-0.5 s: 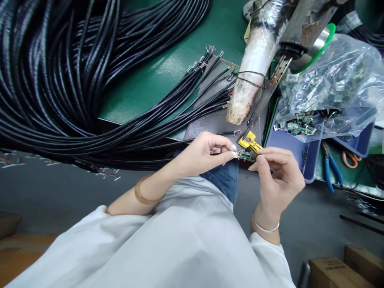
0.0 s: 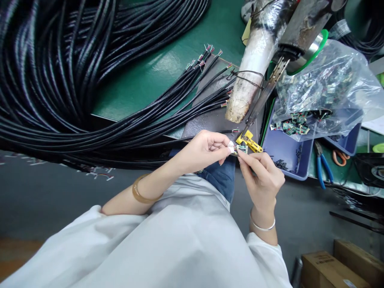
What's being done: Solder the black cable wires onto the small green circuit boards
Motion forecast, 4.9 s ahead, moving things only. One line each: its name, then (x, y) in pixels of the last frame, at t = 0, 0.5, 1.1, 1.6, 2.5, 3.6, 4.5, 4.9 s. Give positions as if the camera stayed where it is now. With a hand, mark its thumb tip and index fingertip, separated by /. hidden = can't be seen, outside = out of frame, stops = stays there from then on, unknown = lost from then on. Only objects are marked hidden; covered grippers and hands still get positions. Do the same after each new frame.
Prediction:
small green circuit board: (242, 149) (245, 142) (246, 141) (243, 148) (243, 153) (243, 153) (241, 148) (244, 142)
black cable: (216, 149) (220, 141) (222, 139) (220, 149) (214, 152) (215, 151) (219, 148) (220, 142)
left hand: (235, 152)/(231, 157) (237, 144)/(233, 151) (238, 143)/(232, 148) (237, 156)/(232, 159) (233, 156)/(235, 153) (232, 153)/(232, 157) (235, 149)/(232, 152) (237, 143)/(233, 144)
right hand: (244, 160)/(239, 151) (244, 150)/(244, 153) (243, 151)/(243, 155) (249, 149)/(251, 149) (248, 154)/(250, 154) (237, 159)/(239, 145) (264, 156)/(270, 154) (242, 151)/(243, 153)

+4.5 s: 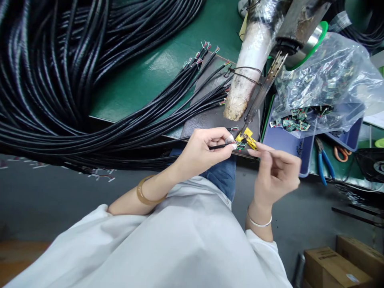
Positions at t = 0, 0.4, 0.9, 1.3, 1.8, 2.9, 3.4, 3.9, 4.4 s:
small green circuit board: (241, 146) (243, 140) (245, 139) (242, 140) (245, 141) (241, 158) (239, 150) (243, 140) (245, 139)
black cable: (218, 146) (219, 141) (220, 138) (219, 140) (218, 140) (217, 154) (215, 147) (219, 142) (220, 140)
thin piece of solder wire: hidden (241, 142) (248, 131) (254, 122) (256, 123) hidden (274, 142) hidden hidden
left hand: (234, 148)/(232, 150) (236, 142)/(233, 143) (237, 140)/(235, 141) (236, 141)/(234, 143) (239, 139)/(236, 144) (237, 156)/(233, 159) (234, 150)/(230, 151) (233, 141)/(236, 145) (235, 139)/(237, 146)
right hand: (264, 154)/(270, 152) (241, 149)/(243, 151) (242, 146)/(244, 149) (241, 147)/(242, 151) (242, 148)/(245, 153) (249, 155)/(246, 151) (291, 170)/(315, 166) (241, 149)/(243, 147) (243, 146)/(244, 146)

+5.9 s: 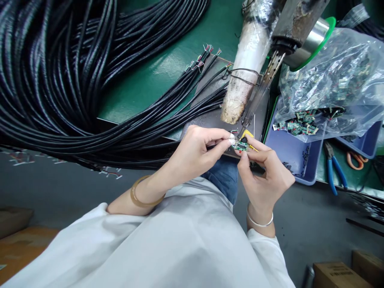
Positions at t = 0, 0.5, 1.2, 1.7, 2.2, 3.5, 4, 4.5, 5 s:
small green circuit board: (242, 146) (243, 149) (222, 203) (243, 161) (242, 152) (240, 152) (239, 149) (241, 150) (240, 165)
black cable: (214, 146) (214, 151) (201, 192) (213, 160) (215, 158) (213, 159) (210, 158) (211, 159) (210, 162)
thin piece of solder wire: (254, 130) (256, 129) (297, 144) (282, 133) (239, 134) (238, 135) (237, 134) (237, 135) (241, 149)
left hand: (233, 142)/(237, 148) (232, 149)/(231, 151) (213, 205)/(214, 201) (233, 165)/(230, 163) (229, 156)/(226, 158) (228, 160)/(226, 160) (227, 157)/(224, 158) (226, 158)/(224, 159) (227, 167)/(226, 169)
right hand: (242, 155)/(242, 156) (245, 154)/(247, 155) (286, 160)/(288, 161) (294, 163)/(300, 165) (242, 160)/(240, 160) (231, 158)/(232, 163) (240, 159)/(235, 162) (235, 158)/(233, 161) (241, 171)/(247, 163)

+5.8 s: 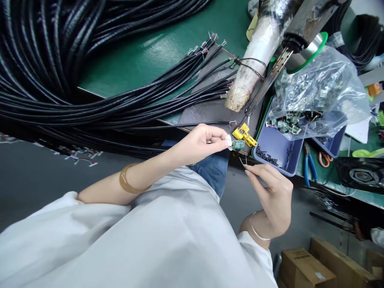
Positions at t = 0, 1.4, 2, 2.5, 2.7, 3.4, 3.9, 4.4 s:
small green circuit board: (239, 145) (242, 131) (242, 130) (243, 130) (243, 130) (240, 136) hidden hidden
black cable: (215, 142) (217, 130) (218, 129) (218, 130) (218, 129) (218, 134) hidden hidden
black cable: (216, 123) (216, 123) (216, 123) (216, 123) (216, 123) (216, 123) (216, 123) (211, 130)
thin piece of solder wire: (242, 162) (240, 136) (242, 135) hidden hidden hidden (279, 111) hidden
left hand: (233, 145)/(227, 152) (236, 131)/(236, 135) (234, 133)/(234, 136) (237, 132)/(234, 136) (237, 130)/(234, 136) (234, 138)/(230, 143) (214, 165)/(214, 166) (227, 148)/(228, 150)
right hand: (249, 174)/(245, 166) (242, 145)/(243, 144) (240, 142)/(243, 142) (242, 139)/(243, 139) (242, 139)/(242, 140) (245, 147)/(244, 145) (275, 152)/(279, 148) (285, 126)/(285, 128)

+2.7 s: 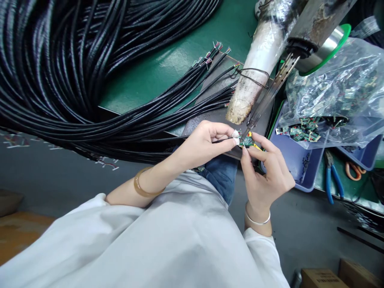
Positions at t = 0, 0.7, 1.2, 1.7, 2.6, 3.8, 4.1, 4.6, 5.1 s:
small green circuit board: hidden hidden hidden hidden (239, 168) (252, 158) (244, 156) (246, 147) (245, 143)
black cable: (218, 133) (218, 133) (218, 133) (214, 142) (220, 155) (212, 155) (214, 155) (212, 150) (219, 144)
thin piece of solder wire: hidden hidden (290, 118) hidden hidden (259, 138) (254, 139) (253, 139) (244, 150)
left hand: (240, 142)/(238, 148) (238, 150)/(233, 155) (219, 175)/(219, 176) (230, 160)/(232, 162) (238, 171)/(225, 168) (232, 159)/(229, 162) (235, 157)/(229, 161) (232, 154)/(227, 155) (236, 148)/(235, 152)
right hand: (246, 152)/(245, 153) (250, 160)/(248, 158) (286, 163)/(291, 159) (299, 133)/(300, 135) (247, 167)/(252, 168) (254, 165)/(256, 168) (246, 166)/(249, 170) (247, 162)/(249, 165) (244, 156)/(245, 160)

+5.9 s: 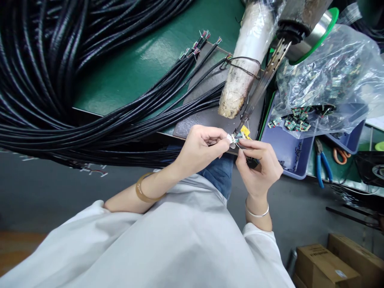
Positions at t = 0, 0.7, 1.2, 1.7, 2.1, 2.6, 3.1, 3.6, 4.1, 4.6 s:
small green circuit board: (239, 137) (242, 131) (242, 131) (241, 132) (235, 134) (237, 135) (242, 129) (241, 140) (248, 151) (243, 147)
black cable: (212, 141) (216, 137) (215, 136) (215, 139) (212, 138) (214, 144) (215, 139) (216, 145) (216, 151) (210, 155)
thin piece of solder wire: (238, 146) (239, 140) (238, 140) (239, 142) (235, 144) (238, 141) (239, 139) (250, 133) (250, 134) (262, 134)
left hand: (228, 142)/(225, 155) (232, 138)/(228, 148) (232, 137)/(229, 147) (233, 141)/(229, 148) (228, 134)/(225, 140) (230, 144)/(229, 152) (233, 137)/(228, 147) (232, 146)/(230, 154) (232, 156)/(232, 154) (231, 157)/(229, 156)
right hand: (240, 151)/(240, 155) (241, 147)/(240, 151) (241, 147)/(240, 151) (242, 147)/(243, 151) (238, 150)/(236, 154) (240, 148)/(238, 150) (241, 145)/(239, 146) (253, 150)/(257, 150) (252, 151)/(257, 156) (263, 154)/(257, 155)

